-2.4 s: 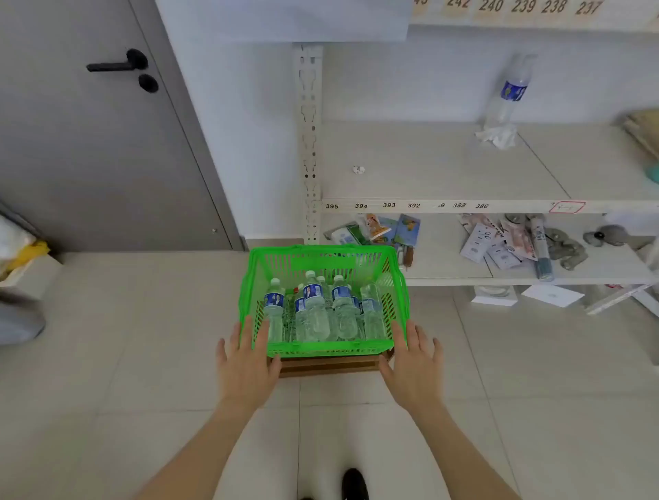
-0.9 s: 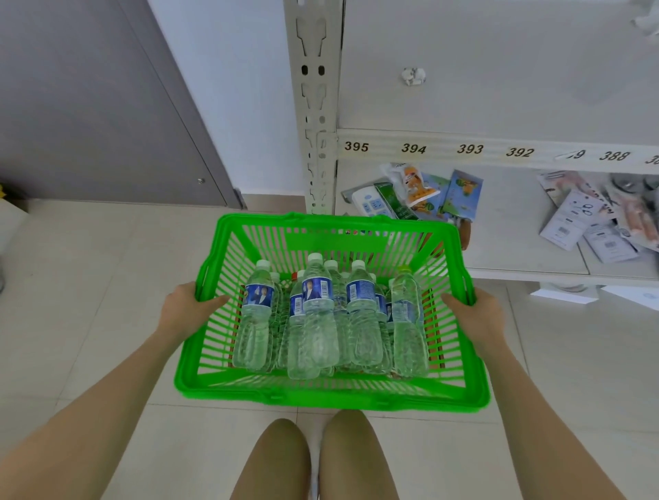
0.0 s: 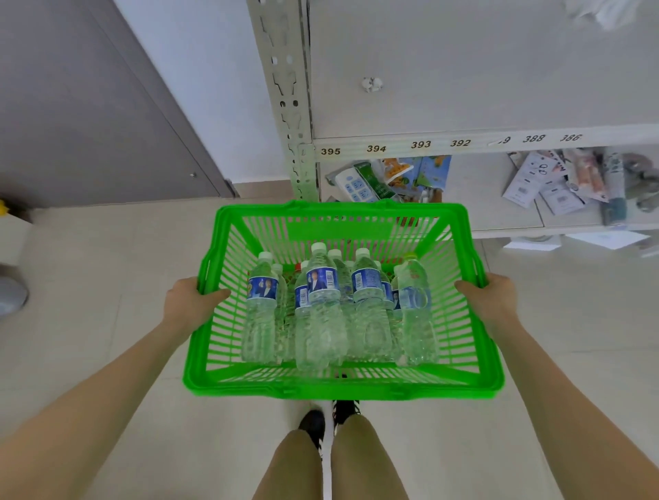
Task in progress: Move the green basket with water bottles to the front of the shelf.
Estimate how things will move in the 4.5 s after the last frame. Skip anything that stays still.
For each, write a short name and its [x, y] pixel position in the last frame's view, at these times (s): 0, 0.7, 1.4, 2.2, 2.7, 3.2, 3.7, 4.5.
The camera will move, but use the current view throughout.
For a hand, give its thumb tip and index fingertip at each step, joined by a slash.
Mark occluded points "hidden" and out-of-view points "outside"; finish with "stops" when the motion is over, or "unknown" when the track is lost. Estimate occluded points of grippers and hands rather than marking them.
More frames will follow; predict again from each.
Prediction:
green plastic basket: [342, 302] [527, 363] outside outside outside outside outside outside
left hand: [229, 290]/[211, 302] [396, 273]/[371, 274] outside outside outside outside outside outside
right hand: [457, 285]/[469, 292] outside outside outside outside outside outside outside

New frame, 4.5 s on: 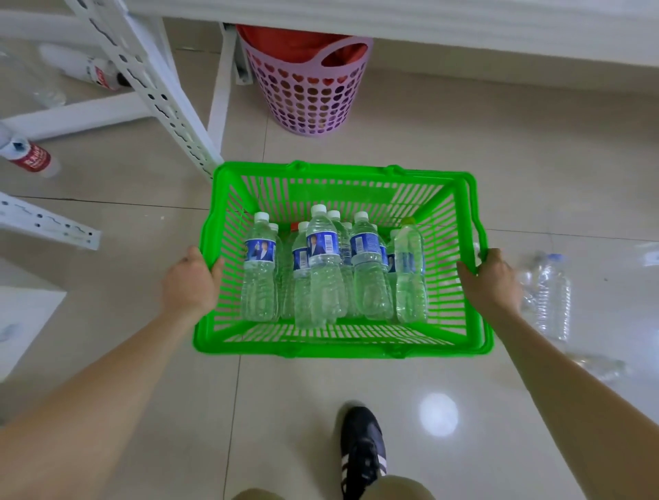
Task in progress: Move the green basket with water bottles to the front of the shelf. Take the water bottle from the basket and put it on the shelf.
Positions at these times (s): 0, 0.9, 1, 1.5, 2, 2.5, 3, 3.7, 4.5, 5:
blue-label water bottle: [325, 262] [325, 262] [325, 262] [325, 262] [317, 279] [320, 276] [299, 258] [129, 78] hidden hidden
blue-label water bottle: [370, 265] [370, 265] [370, 265] [370, 265] [364, 280] [370, 278] [382, 261] [472, 124] hidden hidden
left hand: [218, 260]/[194, 263] [255, 245]/[206, 203] [258, 230]/[217, 195] [325, 246]/[291, 227] [345, 242]/[318, 246] [342, 246]/[327, 231] [334, 211]/[309, 183] unknown
right hand: [460, 263]/[482, 261] [519, 235]/[561, 190] [477, 223]/[518, 186] [376, 239]/[405, 222] [348, 250]/[371, 249] [361, 252]/[383, 243] [379, 231]/[413, 208] unknown

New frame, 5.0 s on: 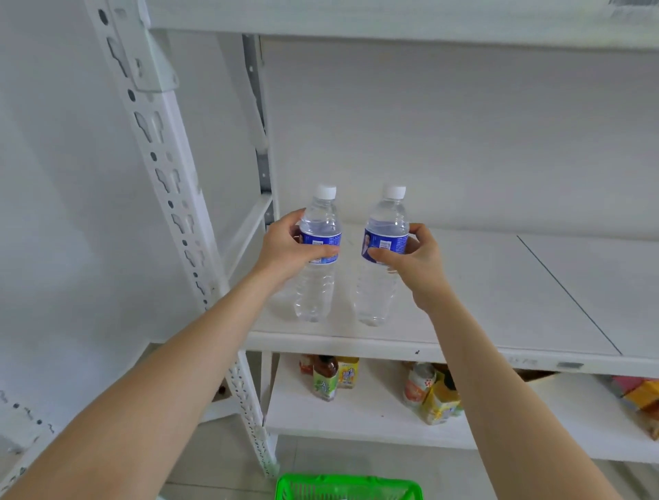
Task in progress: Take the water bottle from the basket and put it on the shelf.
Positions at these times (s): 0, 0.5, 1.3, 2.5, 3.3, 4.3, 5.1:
blue-label water bottle: [318, 255] [305, 211] [305, 195] stops
blue-label water bottle: [382, 256] [350, 213] [330, 194] [330, 201] stops
left hand: [335, 253]/[323, 221] [319, 210]/[305, 185] [315, 195]/[303, 173] [300, 237]/[291, 212] [337, 422]/[329, 373] outside outside
right hand: [369, 254]/[393, 233] [339, 218]/[361, 200] [322, 199]/[337, 181] [348, 222]/[362, 196] [388, 424]/[405, 379] outside outside

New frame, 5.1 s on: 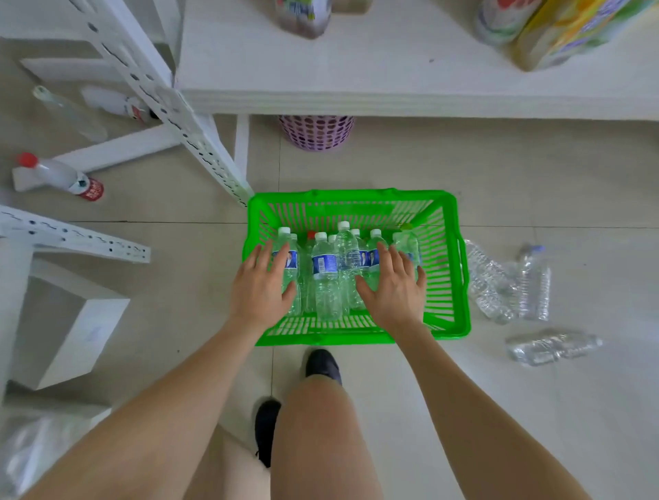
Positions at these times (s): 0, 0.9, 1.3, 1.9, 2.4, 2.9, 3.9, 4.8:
blue-label water bottle with portrait: [285, 268] [299, 277] [302, 277] [289, 261] [202, 226] hidden hidden hidden
unlabelled white-cap water bottle: [348, 265] [351, 267] [352, 271] [354, 252] [364, 219] hidden hidden hidden
left hand: [291, 284]/[282, 247] [310, 268]/[298, 272] [315, 269]/[302, 265] [302, 256]/[289, 243] [239, 220]/[212, 185] unknown
right hand: [358, 275]/[383, 243] [340, 270]/[361, 258] [342, 275]/[362, 264] [342, 262]/[359, 247] [344, 249]/[373, 203] unknown

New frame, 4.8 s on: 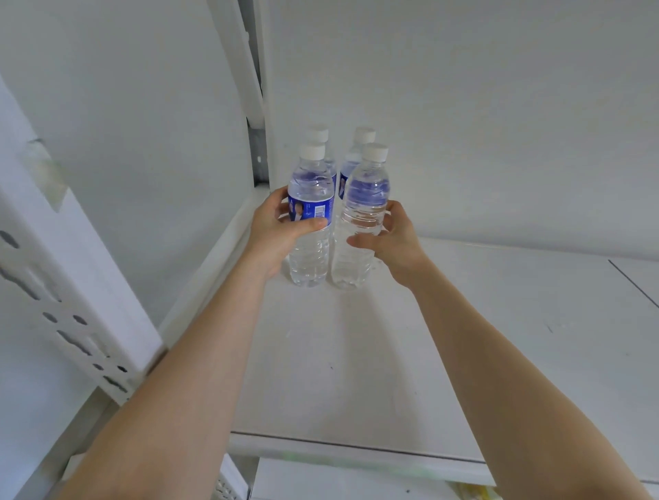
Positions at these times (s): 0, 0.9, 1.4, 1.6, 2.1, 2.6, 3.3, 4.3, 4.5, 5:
blue-label water bottle with portrait: [310, 214] [312, 205] [313, 192] stops
unlabelled white-cap water bottle: [360, 216] [355, 207] [352, 200] stops
left hand: [329, 223]/[306, 193] [321, 225]/[309, 201] [297, 323]/[283, 284] [295, 414]/[285, 361] outside outside outside outside outside outside
right hand: [348, 244]/[368, 212] [351, 241]/[375, 205] [384, 334]/[402, 295] [413, 413]/[430, 367] outside outside outside outside outside outside

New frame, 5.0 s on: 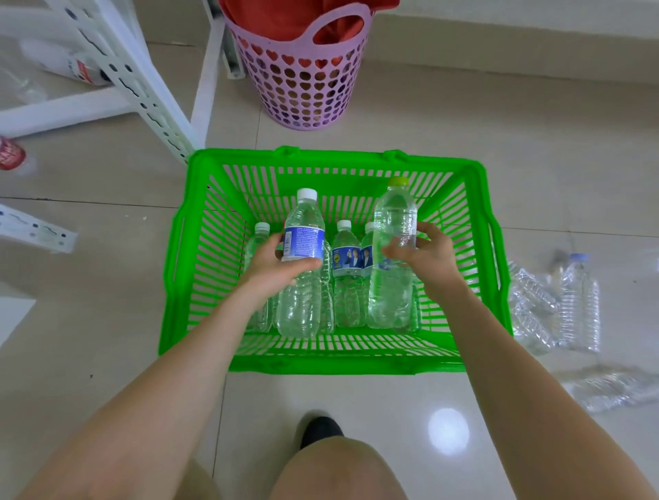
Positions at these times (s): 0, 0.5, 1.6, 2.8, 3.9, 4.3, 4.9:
blue-label water bottle: [302, 263] [270, 225] hidden hidden hidden hidden hidden
green-cap water bottle: [392, 255] [413, 234] hidden hidden hidden hidden hidden
left hand: [322, 262]/[294, 236] [308, 233]/[266, 183] unknown
right hand: [380, 252]/[407, 227] [398, 234]/[424, 198] unknown

